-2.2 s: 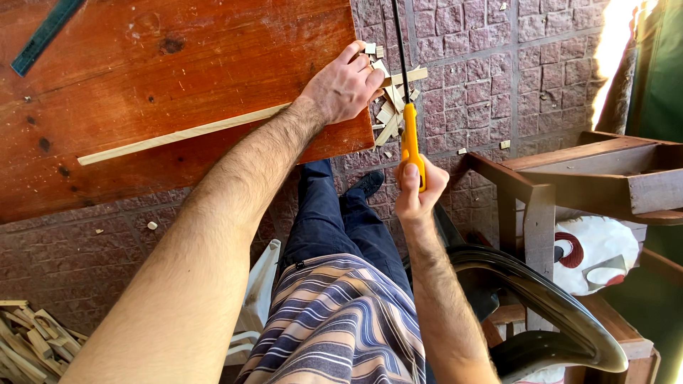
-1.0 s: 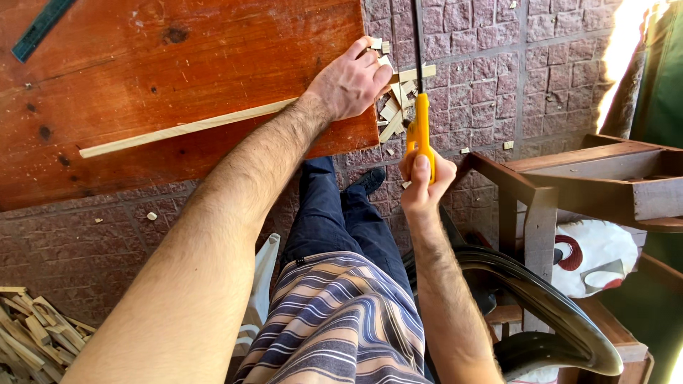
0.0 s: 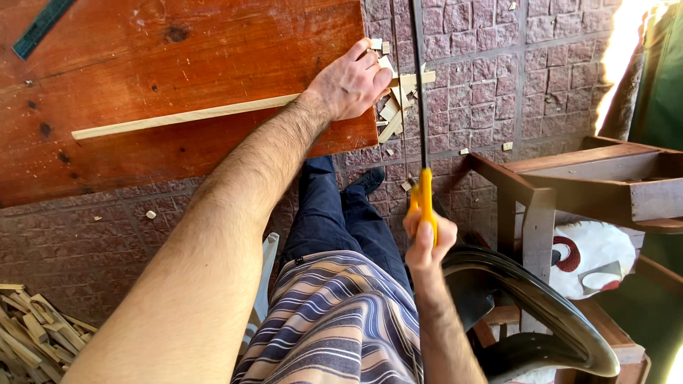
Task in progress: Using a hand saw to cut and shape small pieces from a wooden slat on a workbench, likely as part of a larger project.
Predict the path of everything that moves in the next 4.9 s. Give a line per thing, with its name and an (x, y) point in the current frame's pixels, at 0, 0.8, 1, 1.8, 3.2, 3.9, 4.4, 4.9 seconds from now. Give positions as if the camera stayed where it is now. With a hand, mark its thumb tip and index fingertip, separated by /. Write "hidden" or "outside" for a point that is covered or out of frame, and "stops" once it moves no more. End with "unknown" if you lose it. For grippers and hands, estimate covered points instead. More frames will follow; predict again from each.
hacksaw with yellow handle: (426, 173) (420, 104) (425, 145) (418, 84) (420, 107) (429, 188) (426, 153) (426, 113)
right hand: (424, 221)/(412, 236) (421, 161)/(406, 182) (424, 198)/(408, 220) (418, 142)/(403, 169) (423, 161)/(406, 189) (430, 238)/(415, 256) (423, 202)/(412, 228) (428, 167)/(412, 195)

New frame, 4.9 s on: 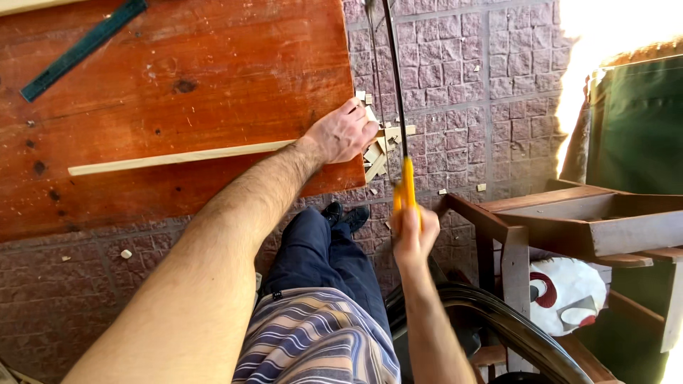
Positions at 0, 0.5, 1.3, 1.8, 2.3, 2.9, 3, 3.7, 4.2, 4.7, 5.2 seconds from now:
hacksaw with yellow handle: (408, 161) (399, 140) (404, 210) (404, 200) (399, 186) (402, 157) (403, 201) (403, 188) (400, 160) (397, 153) (403, 160)
right hand: (411, 209)/(397, 235) (401, 186)/(389, 216) (409, 254)/(391, 278) (408, 245)/(390, 269) (404, 229)/(390, 257) (403, 204)/(389, 230) (406, 249)/(388, 273) (409, 233)/(391, 256) (404, 204)/(386, 231) (399, 197)/(386, 228) (404, 206)/(387, 234)

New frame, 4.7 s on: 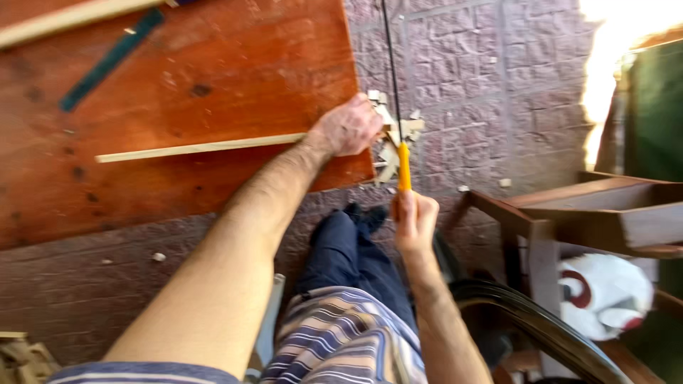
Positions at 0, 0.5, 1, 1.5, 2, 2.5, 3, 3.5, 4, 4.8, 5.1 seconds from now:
hacksaw with yellow handle: (403, 146) (409, 153) (401, 164) (425, 231) (408, 139) (410, 132) (404, 137) (410, 156) (414, 155) (408, 131) (406, 128)
thin wooden slat: (259, 141) (260, 142) (255, 144) (262, 147) (264, 144) (269, 142) (267, 140) (270, 142) (273, 141) (277, 143) (268, 156)
right hand: (407, 190)/(396, 221) (411, 198)/(397, 227) (403, 210)/(395, 241) (430, 274)/(421, 295) (414, 182)/(404, 213) (414, 179)/(404, 209) (408, 184)/(399, 213) (417, 200)/(405, 226) (422, 201)/(407, 228) (411, 176)/(402, 204) (414, 171)/(403, 202)

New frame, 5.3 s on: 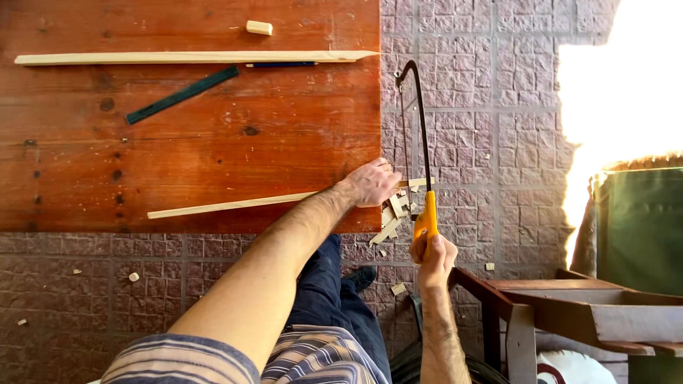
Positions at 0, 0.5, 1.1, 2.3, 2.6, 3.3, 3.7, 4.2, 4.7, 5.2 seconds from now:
hacksaw with yellow handle: (430, 194) (420, 203) (415, 245) (428, 199) (424, 166) (427, 194) (432, 197) (427, 207) (418, 195) (418, 178)
thin wooden slat: (290, 197) (281, 188) (282, 189) (280, 190) (279, 191) (278, 191) (281, 191) stops
left hand: (399, 192)/(393, 183) (398, 197)/(385, 187) stops
right hand: (438, 233)/(420, 256) (423, 246)/(407, 264) (422, 287)/(407, 311) (440, 264)/(461, 251) (431, 208)/(444, 203) (441, 251)/(458, 245) (449, 257)/(462, 248) (439, 269)/(453, 264) (415, 251)/(433, 245) (416, 227)/(421, 232)

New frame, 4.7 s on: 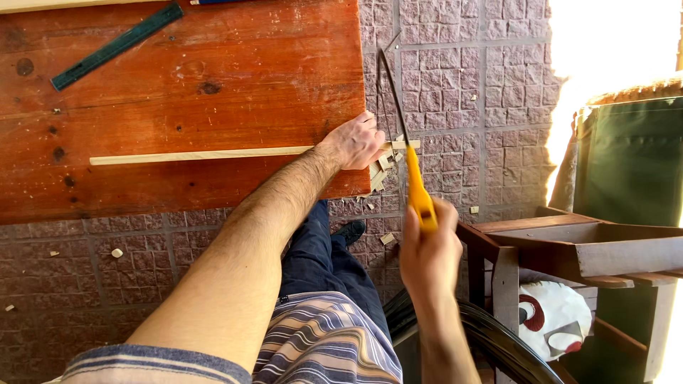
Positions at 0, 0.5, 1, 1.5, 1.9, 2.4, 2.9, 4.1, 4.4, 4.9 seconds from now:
hacksaw with yellow handle: (410, 149) (409, 130) (404, 123) (394, 109) (424, 167) (422, 172) (416, 166) (432, 193) (424, 177) (427, 205)
left hand: (385, 154)/(373, 142) (389, 150)/(370, 146) (387, 154)/(373, 142) (385, 155)/(373, 147) (388, 160)/(369, 157) (388, 155)/(372, 150) stops
right hand: (408, 212)/(427, 204) (409, 187)/(413, 190) (401, 174)/(403, 180) (384, 156)/(398, 163) (428, 232)/(430, 241) (425, 238)/(426, 241) (412, 231)/(422, 226) (438, 264)/(442, 277) (421, 241)/(432, 255) (430, 281)/(434, 283)

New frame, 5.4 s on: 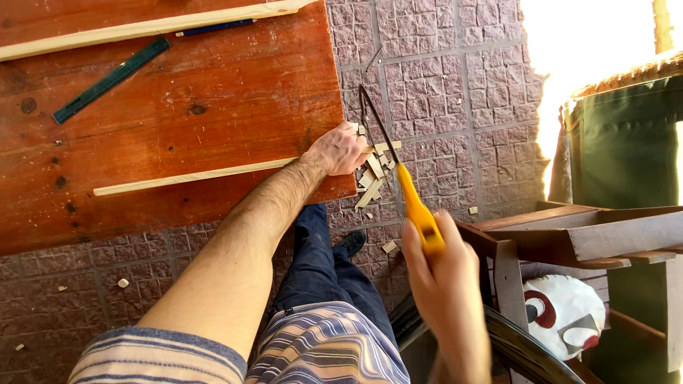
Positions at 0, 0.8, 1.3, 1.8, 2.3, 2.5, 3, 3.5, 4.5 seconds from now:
hacksaw with yellow handle: (401, 167) (394, 170) (398, 202) (385, 164) (404, 225) (409, 221) (400, 192) (412, 206) (457, 188)
thin wooden slat: (248, 167) (251, 168) (252, 168) (250, 156) (258, 176) (257, 176) (254, 167) (257, 178) (255, 185)
right hand: (410, 229)/(417, 242) (397, 231)/(403, 236) (397, 259)/(412, 282) (388, 208)/(379, 231) (413, 272)/(397, 295) (420, 270)/(409, 292) (407, 240)/(393, 264) (427, 253)/(415, 279) (473, 254)/(452, 285)

